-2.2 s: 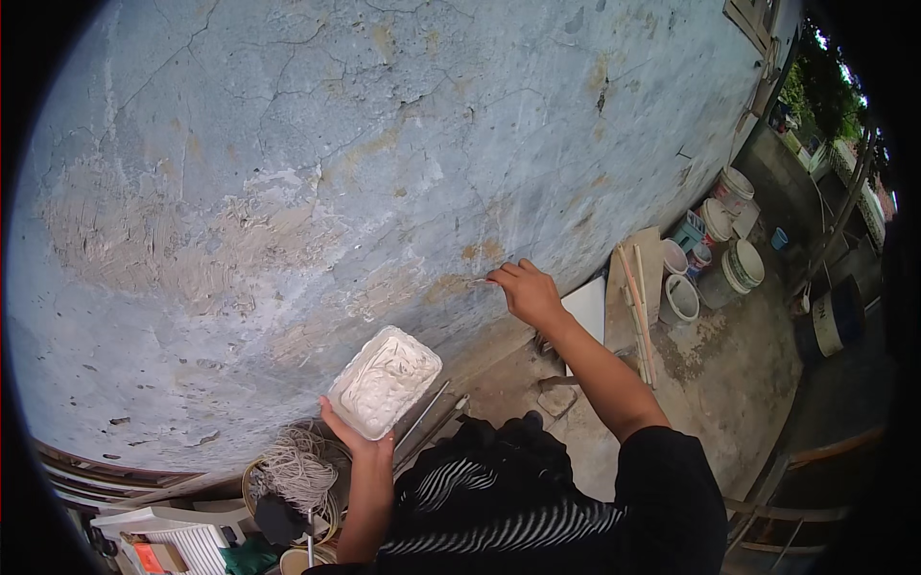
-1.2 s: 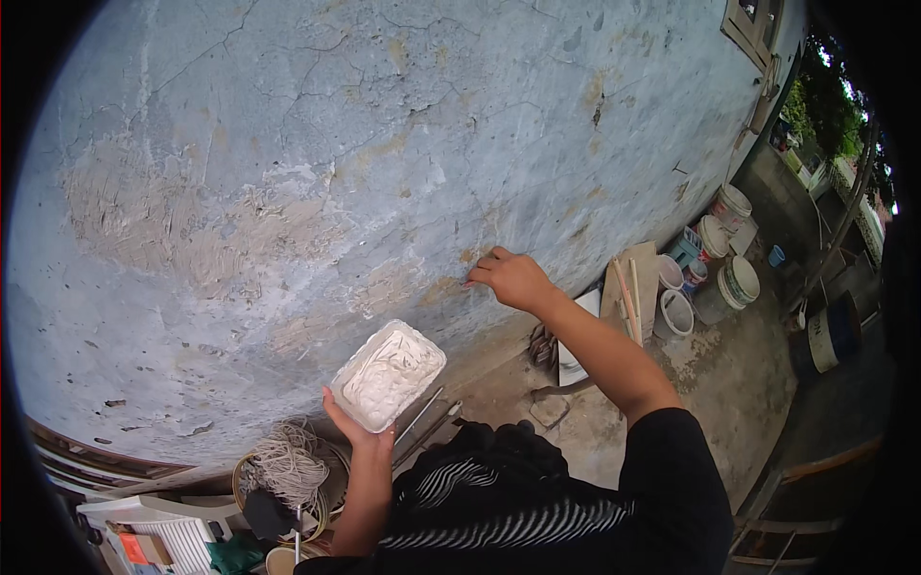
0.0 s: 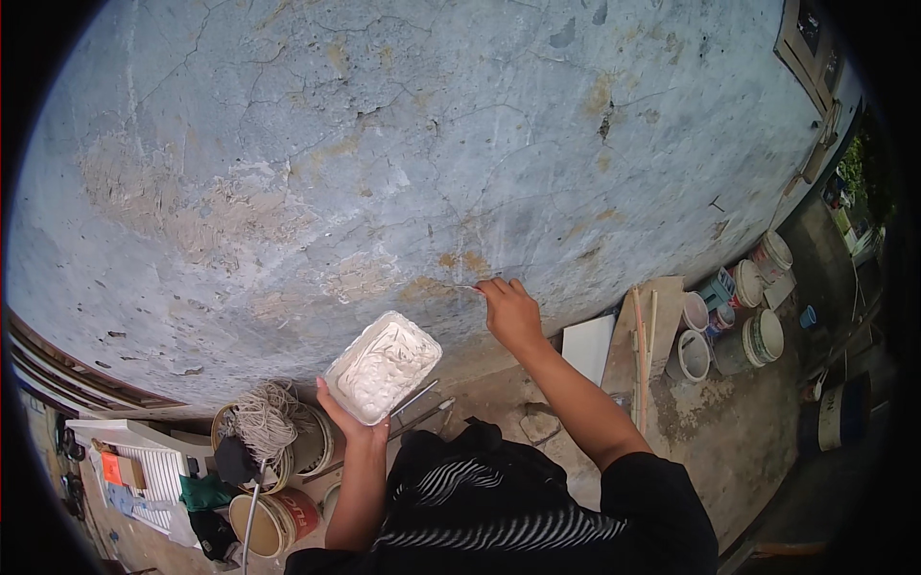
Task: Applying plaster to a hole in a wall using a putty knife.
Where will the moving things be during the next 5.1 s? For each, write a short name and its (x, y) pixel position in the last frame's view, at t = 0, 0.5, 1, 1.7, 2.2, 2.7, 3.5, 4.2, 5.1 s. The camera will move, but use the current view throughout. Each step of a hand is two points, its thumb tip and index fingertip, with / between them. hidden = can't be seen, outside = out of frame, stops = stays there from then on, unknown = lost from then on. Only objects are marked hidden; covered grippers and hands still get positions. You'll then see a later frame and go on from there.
white rectangular tub of plaster: (383, 368) (375, 375) (363, 375) (367, 371) (359, 374) (354, 376) (358, 370) (358, 371) (365, 374)
red putty knife: (471, 287) (466, 317) (459, 318) (443, 314) (463, 329) (455, 323) (457, 311) (491, 304) (491, 304)
left hand: (317, 378)/(355, 352) (309, 392)/(342, 360) (302, 391)/(335, 362) (304, 382)/(339, 355) (296, 391)/(328, 361) (294, 393)/(327, 364) (295, 386)/(328, 358) (295, 389)/(326, 359) (301, 391)/(334, 360)
right hand: (488, 301)/(478, 292) (476, 314)/(474, 306) (471, 315)/(472, 309) (454, 307)/(453, 303) (474, 325)/(474, 318) (468, 323)/(467, 314) (468, 306)/(466, 301) (498, 303)/(493, 299) (505, 292)/(496, 286)

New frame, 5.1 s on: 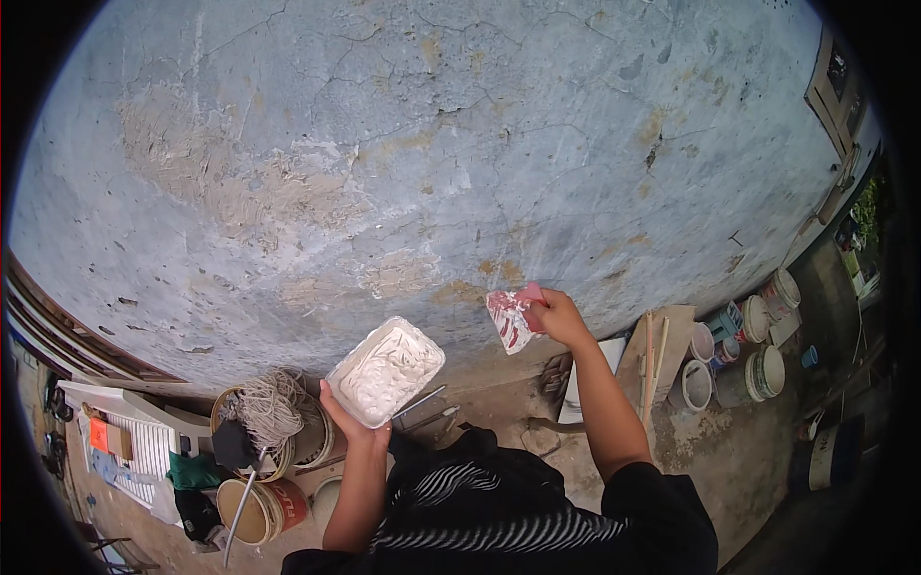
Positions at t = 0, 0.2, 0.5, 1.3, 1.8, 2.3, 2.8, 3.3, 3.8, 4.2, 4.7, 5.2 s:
white rectangular tub of plaster: (384, 372) (389, 372) (407, 367) (432, 366) (422, 363) (431, 363) (443, 375) (445, 374) (448, 377) (446, 383) (438, 373) (434, 379)
red putty knife: (515, 315) (514, 314) (514, 313) (455, 346) (449, 384) (454, 375) (453, 360) (460, 346) (459, 370) (461, 344) (464, 364) (466, 320)
left hand: (319, 383)/(353, 356) (321, 381)/(356, 353) (336, 371)/(376, 348) (362, 355)/(407, 339) (358, 353)/(404, 336) (369, 350)/(414, 335) (383, 353)/(431, 348) (383, 355)/(431, 350) (385, 358)/(430, 351) (389, 360)/(434, 355) (377, 353)/(422, 345) (372, 363)/(416, 354)
right hand: (530, 304)/(521, 298) (531, 305)/(519, 300) (529, 302)/(521, 298) (485, 347)/(459, 339) (484, 380)/(460, 382) (466, 366)/(455, 363) (464, 354)/(453, 350) (473, 346)/(460, 341) (468, 362)/(456, 360) (465, 332)/(456, 335) (476, 357)/(469, 351) (483, 315)/(476, 305)

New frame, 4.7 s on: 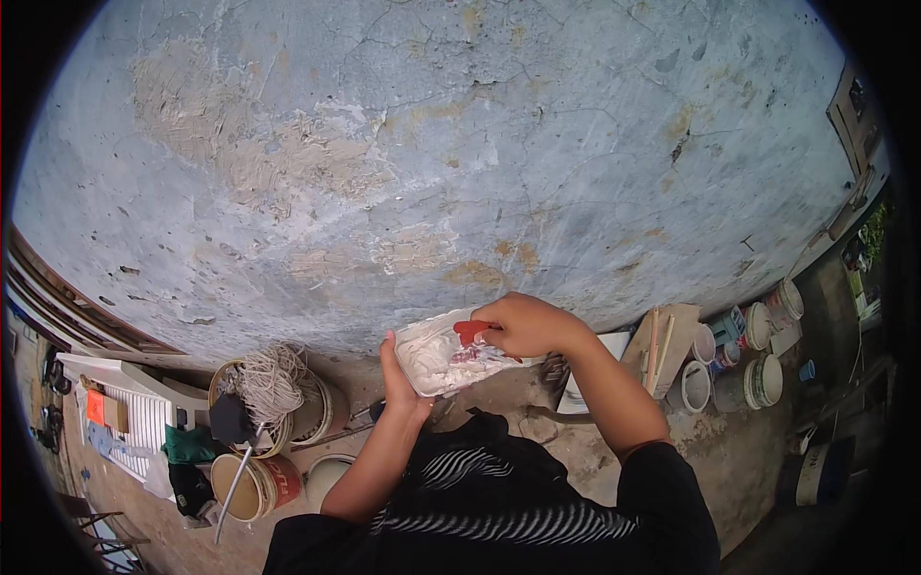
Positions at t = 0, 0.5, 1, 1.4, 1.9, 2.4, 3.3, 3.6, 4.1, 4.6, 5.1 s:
white rectangular tub of plaster: (448, 354) (443, 360) (421, 346) (408, 352) (387, 354) (401, 357) stops
red putty knife: (476, 346) (481, 302) (511, 337) (502, 328) (470, 300) (499, 317) (519, 291) (501, 305) (506, 294) (466, 297) (483, 309)
left hand: (387, 330)/(433, 325) (381, 340)/(425, 333) (356, 339)/(398, 325) (347, 348)/(386, 335) (329, 357)/(365, 338) (344, 355)/(379, 341) (345, 358)/(381, 343) (348, 357)/(384, 341) (349, 356)/(384, 341) (347, 357)/(386, 341) (342, 363)/(379, 345)
right hand: (489, 339)/(482, 333) (499, 297)/(492, 287) (525, 348)/(522, 331) (516, 338)/(512, 326) (474, 305)/(475, 293) (511, 328)/(508, 313) (533, 296)/(525, 292) (511, 309)/(504, 304) (518, 302)/(512, 296) (474, 290)/(467, 289) (496, 318)/(490, 315)

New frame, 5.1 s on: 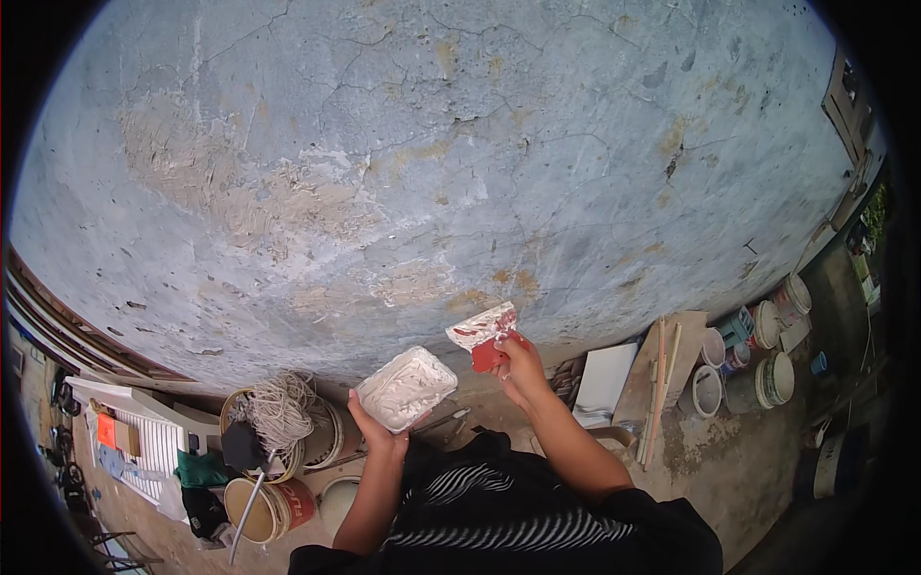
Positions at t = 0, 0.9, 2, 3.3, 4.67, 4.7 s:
white rectangular tub of plaster: (407, 388) (409, 386) (423, 379) (430, 379) (406, 377) (406, 377)
red putty knife: (485, 335) (522, 317) (490, 338) (484, 355) (524, 339) (521, 339)
left hand: (348, 392)/(385, 373) (350, 390)/(386, 369) (353, 374)/(395, 355) (367, 370)/(412, 350) (345, 381)/(385, 361) (343, 382)/(382, 361)
right hand: (498, 343)/(492, 340) (536, 323)/(530, 319) (507, 352)/(509, 339) (504, 359)/(504, 352) (540, 349)/(532, 347) (537, 350)/(529, 348)

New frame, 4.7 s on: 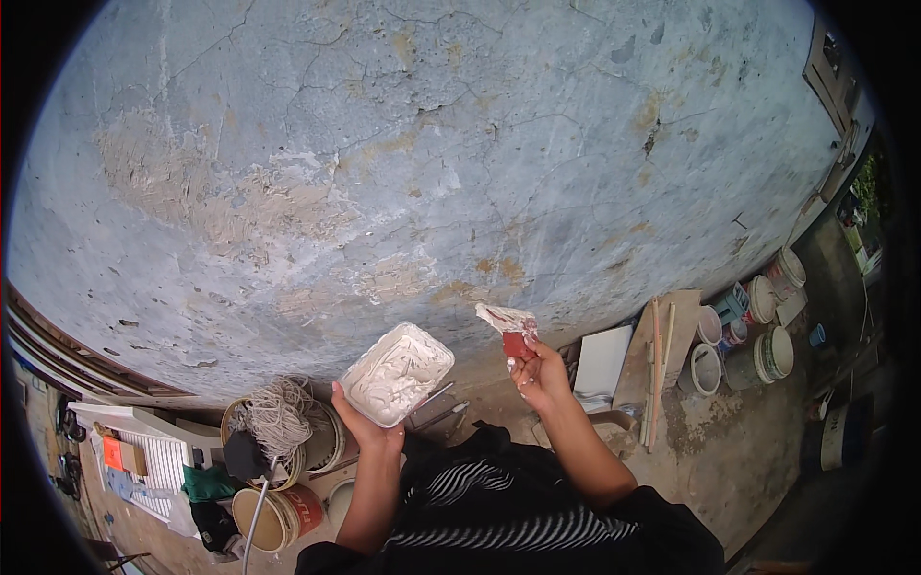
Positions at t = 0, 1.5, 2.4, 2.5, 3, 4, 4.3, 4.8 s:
white rectangular tub of plaster: (397, 374) (401, 382) (398, 382) (399, 382) (400, 382) (440, 357) (436, 359) (419, 356)
red putty knife: (511, 328) (492, 310) (489, 288) (489, 287) (503, 316) (500, 320) (502, 338) (468, 382)
left hand: (335, 383)/(373, 359) (341, 390)/(376, 365) (338, 390)/(375, 366) (339, 390)/(376, 367) (340, 391)/(375, 366) (381, 353)/(419, 339) (370, 350)/(417, 338) (346, 357)/(392, 334)
right hand: (527, 338)/(520, 336) (510, 313)/(501, 313) (516, 287)/(511, 290) (519, 286)/(515, 289) (525, 320)/(520, 323) (520, 324)/(513, 321) (525, 352)/(519, 335) (514, 390)/(484, 385)

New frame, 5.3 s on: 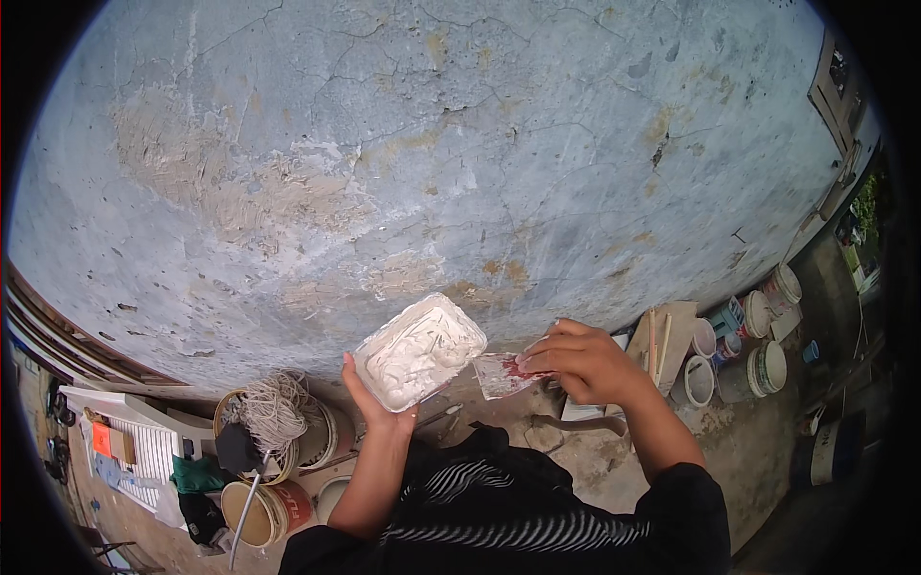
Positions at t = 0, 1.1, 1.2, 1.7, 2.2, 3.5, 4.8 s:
white rectangular tub of plaster: (419, 352) (424, 360) (425, 360) (418, 370) (392, 361) (377, 363) (378, 362)
red putty knife: (509, 372) (511, 342) (509, 346) (516, 343) (503, 336) (512, 318) (500, 304)
right hand: (553, 372)/(526, 366) (526, 337)/(528, 321) (524, 340)/(523, 326) (541, 351)/(535, 343) (521, 345)/(516, 343) (537, 329)/(532, 332) (517, 306)/(512, 307)

